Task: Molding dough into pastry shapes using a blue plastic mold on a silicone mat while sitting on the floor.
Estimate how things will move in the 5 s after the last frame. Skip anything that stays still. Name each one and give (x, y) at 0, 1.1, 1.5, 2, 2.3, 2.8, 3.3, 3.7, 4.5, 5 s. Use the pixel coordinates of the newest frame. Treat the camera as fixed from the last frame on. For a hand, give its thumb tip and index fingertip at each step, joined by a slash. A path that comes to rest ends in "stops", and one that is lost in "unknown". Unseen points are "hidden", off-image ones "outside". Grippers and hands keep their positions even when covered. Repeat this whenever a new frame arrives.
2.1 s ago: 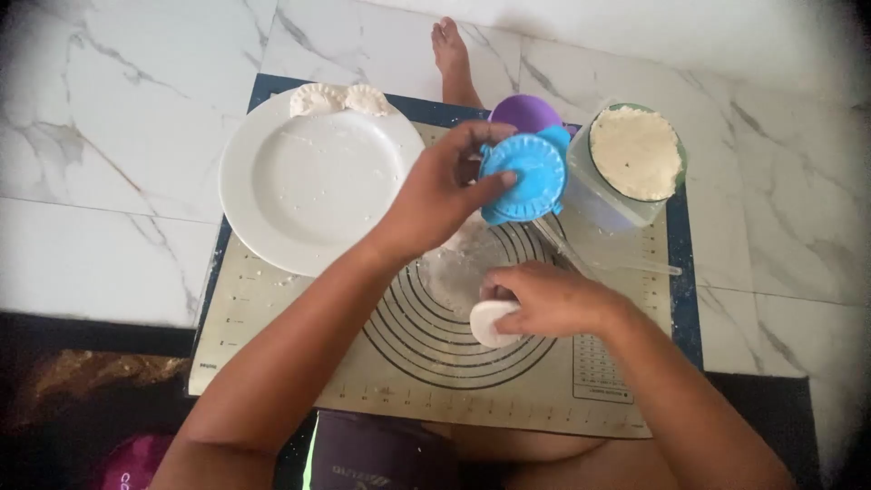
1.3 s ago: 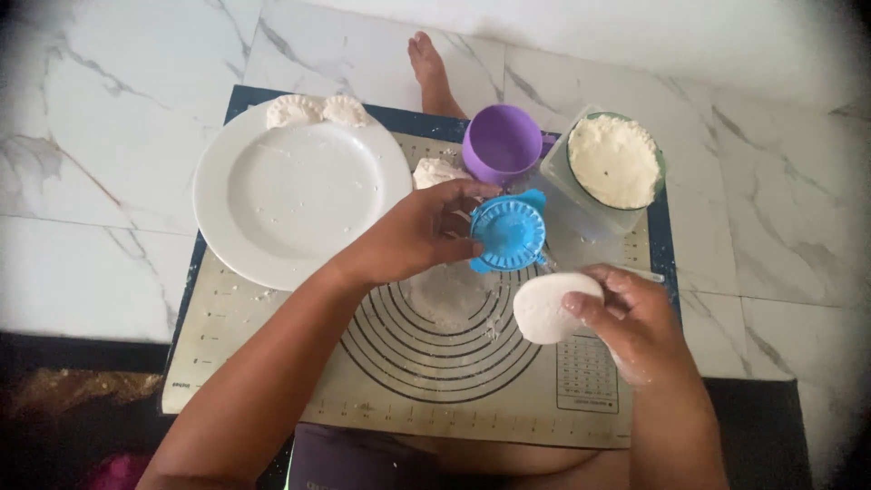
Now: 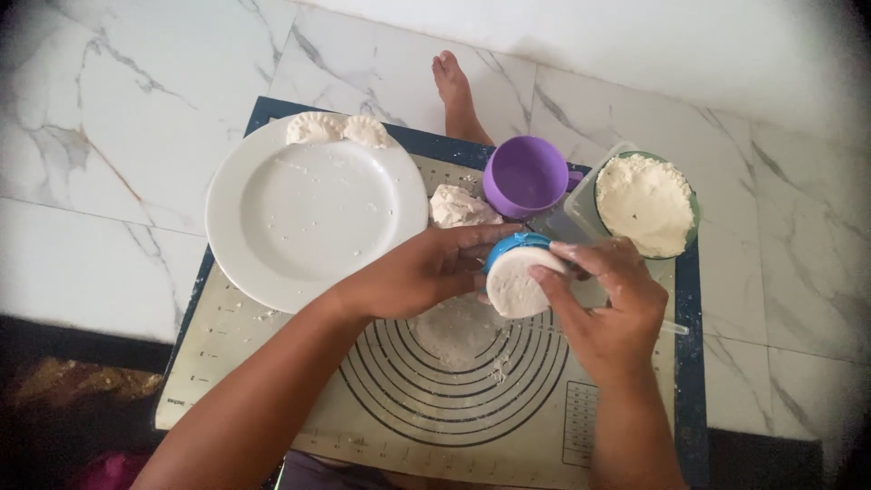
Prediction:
blue plastic pastry mold: (516, 253) (522, 261) (514, 257) (511, 263) (505, 265) (511, 257) (512, 255) (504, 243) (485, 248) (485, 254)
round dough wrapper: (521, 282) (517, 278) (515, 274) (514, 276) (510, 278) (512, 265) (512, 265) (510, 247) (505, 255) (502, 257)
left hand: (483, 279)/(524, 225) (481, 274)/(515, 226) (481, 266)/(507, 221) (476, 269)/(505, 226) (474, 270)/(505, 228) (469, 265)/(501, 217) (470, 267)/(503, 220) (459, 253)/(488, 207) (466, 263)/(495, 233) (467, 273)/(487, 232)
right hand: (540, 268)/(558, 246) (515, 269)/(531, 224) (517, 254)/(532, 234) (519, 254)/(534, 244) (519, 262)/(534, 248) (508, 264)/(536, 206) (504, 262)/(529, 215) (534, 247)/(540, 213) (504, 267)/(513, 223) (510, 277)/(511, 227)

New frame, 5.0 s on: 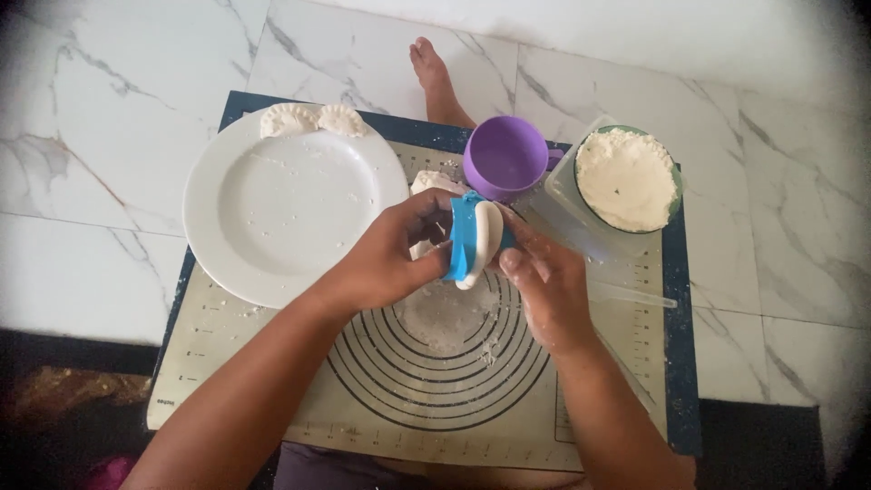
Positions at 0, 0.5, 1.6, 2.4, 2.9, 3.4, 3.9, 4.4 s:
blue plastic pastry mold: (467, 238) (467, 240) (472, 264) (475, 247) (476, 246) (429, 194) (464, 239) (468, 255)
round dough wrapper: (485, 241) (482, 232) (468, 264) (479, 251) (486, 243) (439, 196) (475, 239) hidden
left hand: (448, 258)/(468, 215) (463, 267)/(465, 218) (478, 285)/(487, 239) (473, 272)/(486, 227) (470, 268)/(476, 229) (412, 205)/(434, 176) (457, 251)/(473, 227) (468, 266)/(481, 240)
right hand: (494, 260)/(494, 209) (474, 285)/(486, 212) (484, 297)/(496, 239) (493, 269)/(495, 230) (501, 264)/(503, 234) (479, 260)/(492, 232) (449, 305)/(479, 207) (442, 299)/(472, 218)

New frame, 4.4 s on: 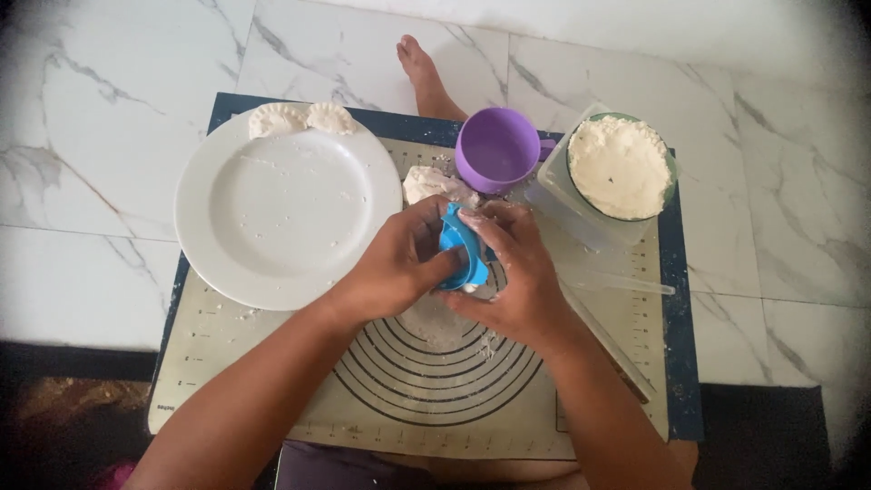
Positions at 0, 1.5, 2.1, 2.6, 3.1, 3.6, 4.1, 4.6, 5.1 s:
blue plastic pastry mold: (461, 249) (449, 231) (447, 221) (411, 191) (406, 186) (404, 182) stops
small lump of dough: (440, 244) (440, 244) (440, 244) (440, 244) (440, 244) (440, 244) (432, 239) (491, 212) (465, 244)
left hand: (461, 261)/(474, 234) (458, 231)/(463, 212) (445, 216)/(455, 201) (404, 184)/(411, 169) (395, 176)/(401, 159) (398, 174)/(399, 152) stops
right hand: (438, 294)/(464, 212) (441, 277)/(468, 229) (447, 272)/(470, 240) (486, 232)/(505, 239) (495, 221)/(502, 241) (477, 252)/(477, 232) (423, 257)/(429, 222) (502, 215)/(495, 185) (453, 268)/(459, 228)

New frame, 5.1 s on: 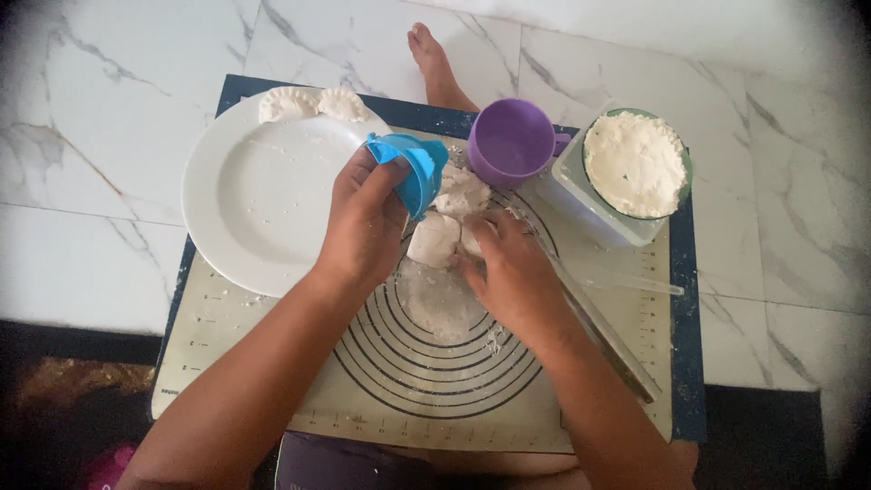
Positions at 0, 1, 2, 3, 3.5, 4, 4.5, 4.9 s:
small lump of dough: (474, 237) (467, 249) (480, 286) hidden hidden hidden hidden (483, 301)
left hand: (405, 161)/(408, 141) (410, 165)/(410, 144) (422, 166)/(418, 143) (420, 163)/(419, 143) (417, 161)/(414, 138) (421, 159)/(418, 141) (412, 150)/(412, 134) (411, 151)/(412, 132)
right hand: (461, 261)/(468, 221) (450, 251)/(466, 226) (441, 290)/(460, 228) (418, 313)/(418, 294) (417, 301)/(437, 295) (421, 278)/(435, 283) (480, 240)/(490, 262) (467, 306)/(470, 267)

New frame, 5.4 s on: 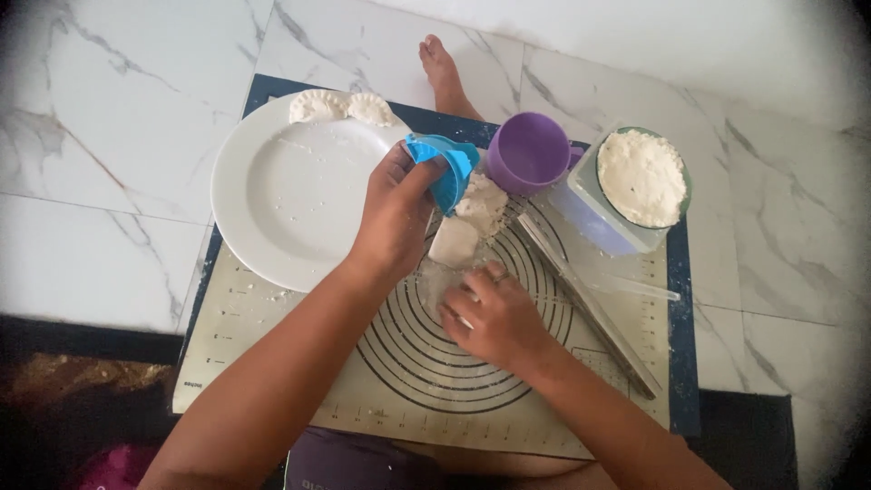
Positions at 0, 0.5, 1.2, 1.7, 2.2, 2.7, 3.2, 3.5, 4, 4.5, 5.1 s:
blue plastic pastry mold: (445, 169) (445, 168) (446, 171) (446, 170) (440, 171) (460, 186) (498, 225) (521, 208) (512, 212) (517, 210) (521, 190)
small lump of dough: (476, 305) (456, 310) (510, 262) (477, 286) (471, 293) (464, 300) (483, 299) stops
left hand: (450, 160)/(444, 144) (450, 160)/(444, 148) (449, 161)/(445, 145) (449, 162)/(442, 142) (443, 160)/(436, 143) (444, 182)/(459, 164) (498, 232)/(506, 203) (521, 264)/(499, 225) (510, 250)/(497, 232) (475, 207)/(486, 209) (479, 217)/(492, 203)
right hand: (441, 303)/(447, 295) (441, 289)/(447, 291) (484, 263)/(508, 249) (453, 309)/(457, 287) (445, 286)/(457, 290) (436, 307)/(446, 279) (506, 253)/(513, 218) (521, 238)/(525, 227) (520, 234)/(521, 228) (547, 224)/(541, 209) (518, 227)/(538, 195)

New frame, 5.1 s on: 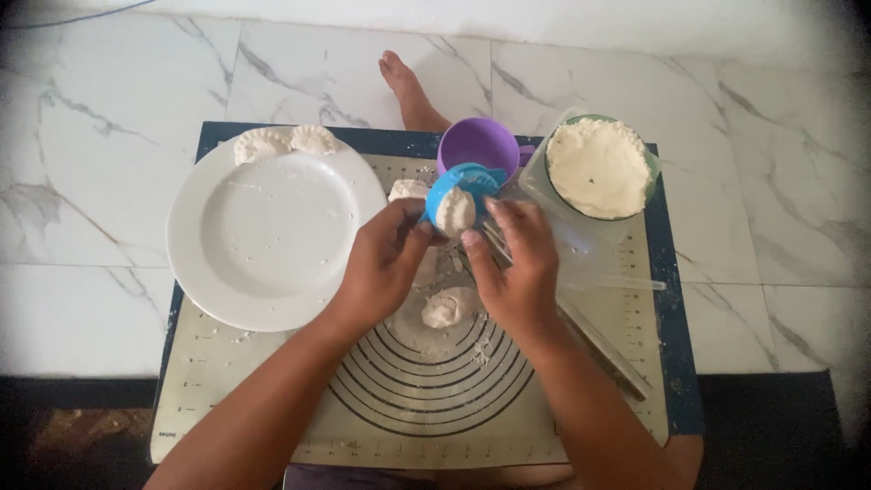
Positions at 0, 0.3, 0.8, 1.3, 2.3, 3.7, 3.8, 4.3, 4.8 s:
blue plastic pastry mold: (464, 195) (472, 198) (477, 205) (479, 211) (437, 174) (54, 69) (127, 86) (194, 105) (199, 106)
round dough wrapper: (456, 211) (467, 219) (475, 226) (477, 234) (504, 219) (436, 232) (393, 214) (312, 157) (310, 161)
left hand: (422, 227)/(439, 211) (431, 235)/(445, 217) (440, 241)/(452, 221) (442, 248)/(451, 228) (401, 206)/(414, 189) (50, 133)/(76, 121) (111, 144)/(131, 124) (172, 152)/(190, 128) (178, 154)/(195, 130)
right hand: (465, 233)/(479, 198) (456, 240)/(483, 203) (447, 249)/(483, 207) (443, 251)/(483, 213) (494, 224)/(502, 206) (440, 259)/(441, 212) (383, 244)/(389, 199) (322, 170)/(326, 153) (327, 166)/(322, 156)

